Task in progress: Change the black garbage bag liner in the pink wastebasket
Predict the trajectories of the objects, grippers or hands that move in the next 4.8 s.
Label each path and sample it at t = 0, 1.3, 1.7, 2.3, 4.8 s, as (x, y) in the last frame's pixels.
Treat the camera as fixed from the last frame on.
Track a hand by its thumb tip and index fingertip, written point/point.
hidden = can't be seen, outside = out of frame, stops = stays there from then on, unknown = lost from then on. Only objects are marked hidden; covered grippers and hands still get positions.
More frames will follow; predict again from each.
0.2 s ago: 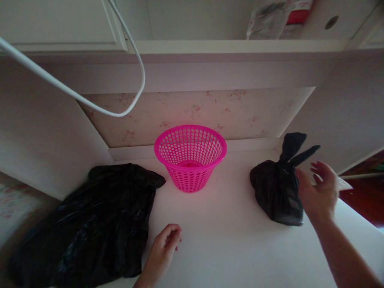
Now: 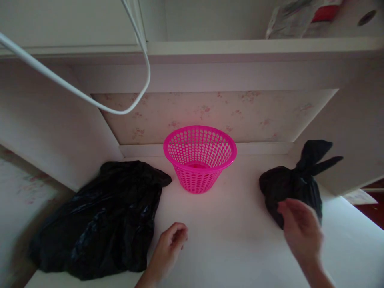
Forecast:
empty black garbage bag liner: (99, 222) (102, 222) (110, 217) (121, 235) (19, 246)
pink plastic wastebasket: (199, 158) (201, 163) (208, 172) stops
left hand: (188, 230)/(189, 237) (142, 213)/(144, 208) (116, 222)/(118, 223) (81, 246)/(115, 266) unknown
right hand: (268, 211)/(271, 207) (219, 183)/(219, 175) (242, 225)/(233, 204) (160, 217)/(161, 209) outside

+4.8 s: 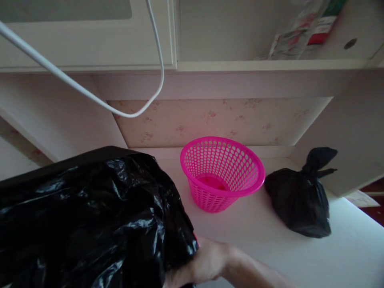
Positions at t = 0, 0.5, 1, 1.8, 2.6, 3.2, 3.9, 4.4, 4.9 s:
empty black garbage bag liner: (96, 220) (164, 165) (209, 129) (205, 161) (238, 178) (219, 179) (222, 173) (216, 171) (217, 176)

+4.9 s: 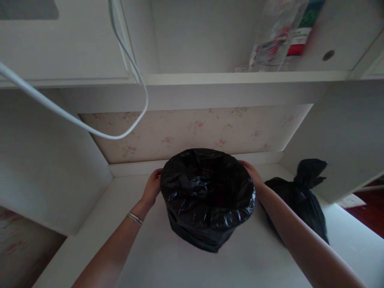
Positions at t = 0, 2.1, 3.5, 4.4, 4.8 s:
empty black garbage bag liner: (206, 196) (199, 253) (185, 244) (191, 236) (193, 245)
pink plastic wastebasket: hidden (198, 256) (186, 247) (191, 242) (193, 246)
left hand: (168, 171)/(169, 172) outside outside outside outside/(159, 279)
right hand: (239, 158)/(236, 160) outside outside outside outside/(232, 282)

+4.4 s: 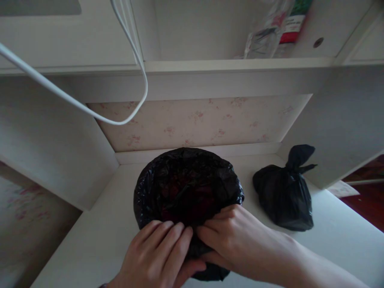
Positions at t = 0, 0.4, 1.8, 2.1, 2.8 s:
empty black garbage bag liner: (188, 200) (189, 206) (188, 197) (187, 208) (189, 196)
left hand: (199, 262)/(191, 236) (156, 259)/(162, 226) (195, 251)/(189, 232) (152, 222)/(152, 236) (191, 258)/(178, 248)
right hand: (198, 261)/(208, 247) (214, 238)/(220, 233) (201, 255)/(213, 237) (210, 248)/(221, 233) unknown

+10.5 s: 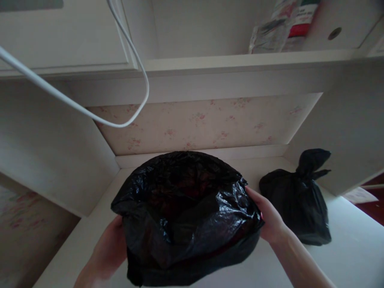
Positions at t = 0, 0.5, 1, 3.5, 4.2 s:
empty black garbage bag liner: (189, 216) (183, 208) (187, 201) (189, 181) (190, 174)
right hand: (238, 187)/(232, 189) (226, 168)/(224, 153) (221, 158)/(221, 145) (219, 140)/(211, 131) (240, 129)/(237, 121)

